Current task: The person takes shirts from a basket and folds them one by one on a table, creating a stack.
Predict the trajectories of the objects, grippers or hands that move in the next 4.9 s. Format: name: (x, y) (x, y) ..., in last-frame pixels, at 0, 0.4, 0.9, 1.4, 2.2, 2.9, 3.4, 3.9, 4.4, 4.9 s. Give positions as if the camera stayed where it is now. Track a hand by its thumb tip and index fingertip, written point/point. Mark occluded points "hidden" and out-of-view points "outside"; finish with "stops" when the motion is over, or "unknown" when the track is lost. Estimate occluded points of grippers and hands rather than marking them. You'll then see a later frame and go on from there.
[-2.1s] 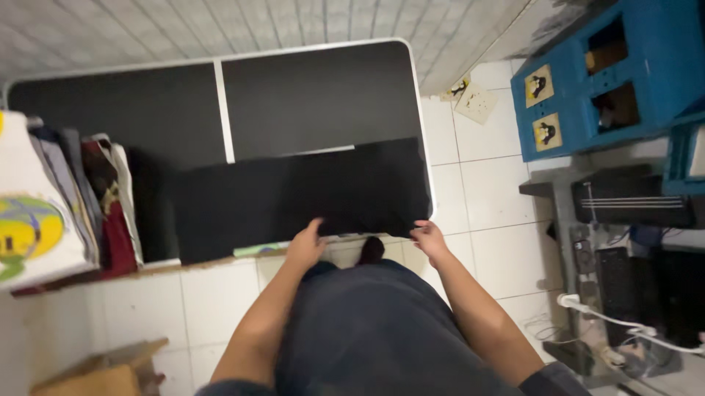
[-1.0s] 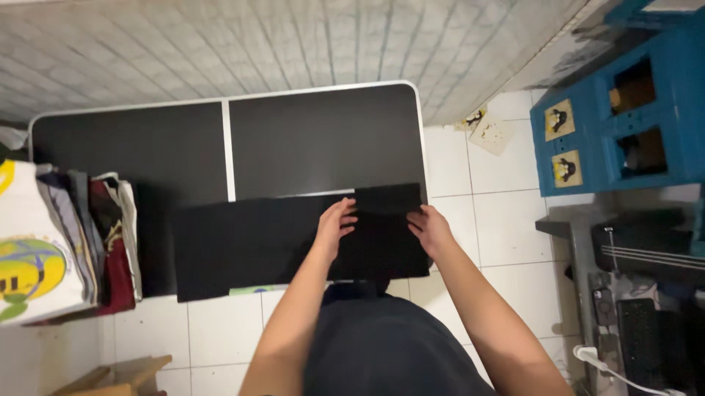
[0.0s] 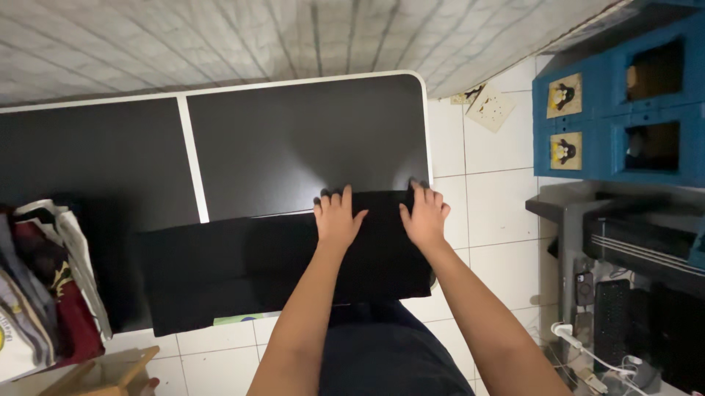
black T-shirt with panda print: (289, 264) (286, 260) (285, 267) (293, 268) (299, 271) (306, 282) (322, 304) (284, 312) (242, 307) (247, 289)
left hand: (363, 209)/(348, 185) (350, 201)/(344, 190) (348, 246)/(357, 237) (351, 266)/(365, 252) (358, 245)/(356, 239) (421, 253)/(415, 241) (431, 252)/(424, 256) (317, 278)/(302, 250) (201, 292)/(188, 268) (202, 318)/(195, 290)
right hand: (401, 205)/(412, 181) (398, 191)/(395, 179) (405, 250)/(406, 242) (409, 276)/(413, 269) (418, 272)/(439, 267) (414, 298)/(425, 280) (436, 324)/(444, 307) (331, 353)/(337, 334) (201, 360)/(204, 341) (262, 339)/(248, 290)

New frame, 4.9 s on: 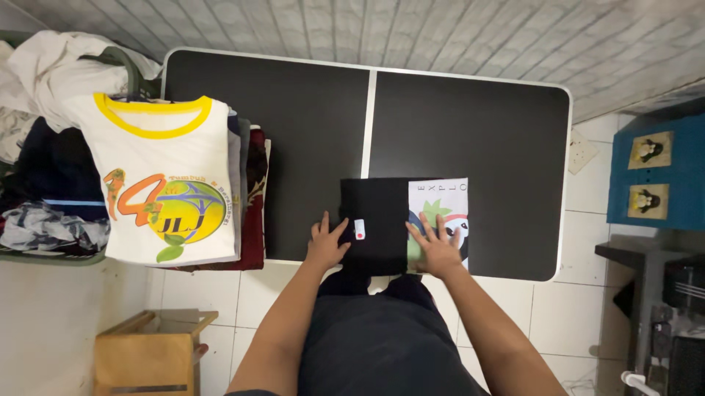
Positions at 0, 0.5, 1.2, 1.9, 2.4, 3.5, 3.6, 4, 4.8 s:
black T-shirt with panda print: (403, 225) (413, 220) (405, 225) (412, 271) (333, 357) (9, 230) (33, 174) (116, 160) (94, 159)
left hand: (347, 246)/(347, 219) (343, 233)/(335, 245) (429, 267)/(390, 264) (377, 300)/(373, 302) (268, 380)/(281, 365) outside outside (74, 209)/(81, 209) (74, 236)/(66, 216)
right hand: (413, 272)/(408, 225) (408, 265)/(418, 221) (457, 221)/(457, 186) (466, 273)/(457, 273) (370, 318)/(362, 311) (149, 273)/(148, 246) (146, 240)/(150, 223) (172, 215)/(176, 212) (92, 205)/(69, 171)

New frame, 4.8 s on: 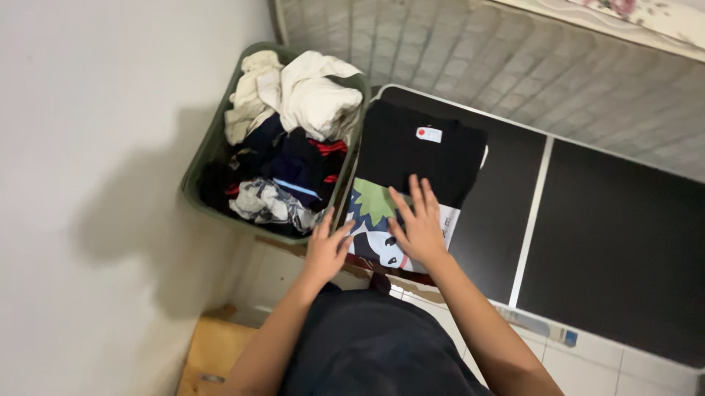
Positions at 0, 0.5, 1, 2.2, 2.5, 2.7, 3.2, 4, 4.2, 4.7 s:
black T-shirt with panda print: (413, 185) (398, 180) (424, 198) stops
navy blue T-shirt: (264, 134) (264, 134) (264, 134) (276, 149) (283, 153) (282, 154) (259, 178) (321, 228) (401, 269) (491, 342)
left hand: (350, 239)/(352, 221) (259, 223)/(254, 216) (221, 195)/(210, 176) (226, 205)/(223, 199) (224, 205)/(222, 199) (223, 203)/(221, 197) (214, 195)/(184, 164) (258, 171)/(291, 163) (336, 217)/(366, 220) (489, 316)/(503, 312)
right hand: (390, 219)/(392, 190) (351, 192)/(356, 177) (271, 221)/(257, 188) (269, 156)/(265, 148) (273, 152)/(277, 153) (279, 157)/(284, 156) (265, 151)/(266, 147) (346, 245)/(368, 207) (488, 285)/(461, 272) outside/(576, 369)

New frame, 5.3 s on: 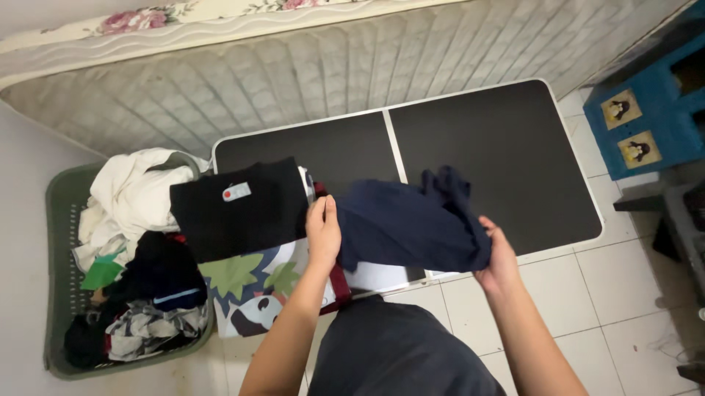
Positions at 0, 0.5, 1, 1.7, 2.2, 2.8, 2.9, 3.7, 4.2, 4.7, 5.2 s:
navy blue T-shirt: (408, 225) (433, 194) (446, 193) (523, 179) (545, 133) (468, 213) (488, 200) (491, 123) (466, 164) stops
left hand: (327, 198)/(329, 196) (386, 180)/(396, 184) (508, 183)/(501, 192) (525, 198)/(516, 174) (404, 175)/(404, 172) (401, 237)/(413, 238) (402, 198)/(411, 194) (410, 200)/(396, 192) (395, 246)/(384, 257) (410, 268)/(396, 271) (410, 276)/(397, 275)
right hand: (485, 229)/(479, 218) (514, 194)/(508, 194) (515, 201)/(507, 193) (590, 150)/(593, 152) (704, 61)/(691, 63) (566, 203)/(552, 214) (580, 157)/(559, 162) (592, 154)/(590, 149) (574, 211)/(566, 214) (567, 247)/(580, 227) (540, 241)/(548, 205)

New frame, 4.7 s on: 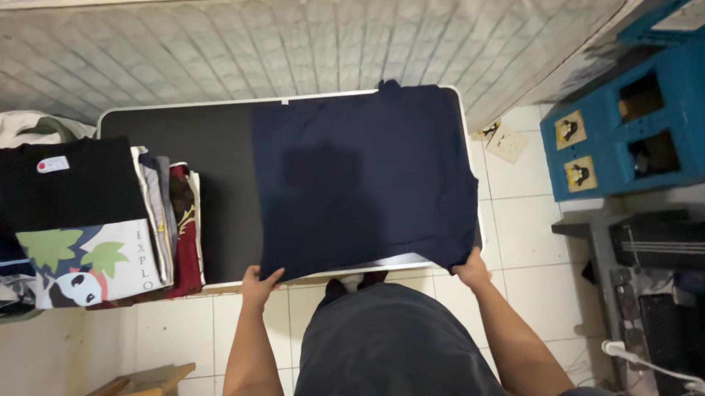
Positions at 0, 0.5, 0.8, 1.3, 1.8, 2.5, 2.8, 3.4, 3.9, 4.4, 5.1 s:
left hand: (280, 271)/(267, 271) (282, 278)/(272, 275) (272, 276)/(266, 280) (267, 276)/(261, 278) (289, 266)/(272, 245) (307, 254)/(278, 245) (305, 251)/(277, 244) (306, 254)/(276, 245) (301, 258)/(276, 248) (283, 269)/(253, 265) (273, 278)/(266, 281)
right hand: (452, 271)/(472, 252) (415, 262)/(428, 227) (416, 263)/(418, 250) (429, 284)/(433, 279) (476, 209)/(487, 208) (481, 165)/(485, 156) (461, 146)/(470, 144) (481, 145)/(485, 133) (469, 202)/(485, 182) (476, 244)/(479, 256) (465, 274)/(470, 277)

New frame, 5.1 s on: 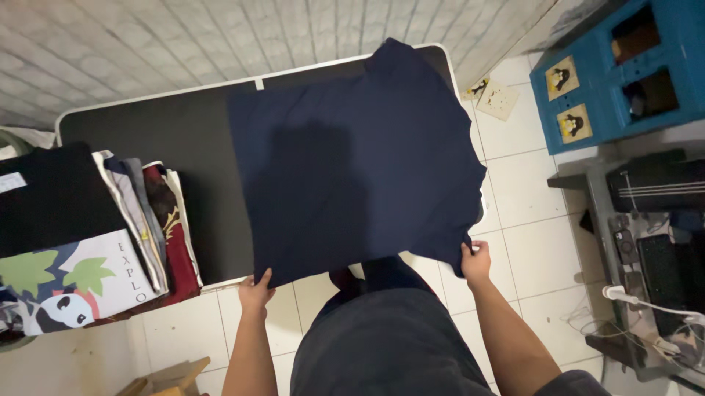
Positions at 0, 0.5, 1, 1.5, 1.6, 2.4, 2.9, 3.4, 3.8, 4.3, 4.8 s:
navy blue T-shirt: (358, 174) (355, 174) (348, 139) (350, 140) (350, 139) (349, 180) (353, 174) (357, 166) (345, 167) (351, 165) (351, 170)
left hand: (269, 271)/(263, 274) (257, 265)/(258, 267) (229, 206)/(234, 215) (259, 234)/(250, 241) (257, 234)/(246, 239) (271, 255)/(253, 257) (286, 261)/(265, 253) (412, 204)/(388, 181) (403, 193)/(396, 194) (398, 205)/(394, 209) (400, 226)/(395, 222)
right hand: (463, 244)/(469, 247) (469, 226)/(469, 236) (478, 143)/(472, 140) (469, 170)/(474, 169) (474, 170)/(479, 170) (435, 231)/(437, 205) (460, 232)/(467, 208) (432, 181)/(430, 164) (416, 159)/(411, 151) (443, 174)/(447, 168) (446, 232)/(442, 226)

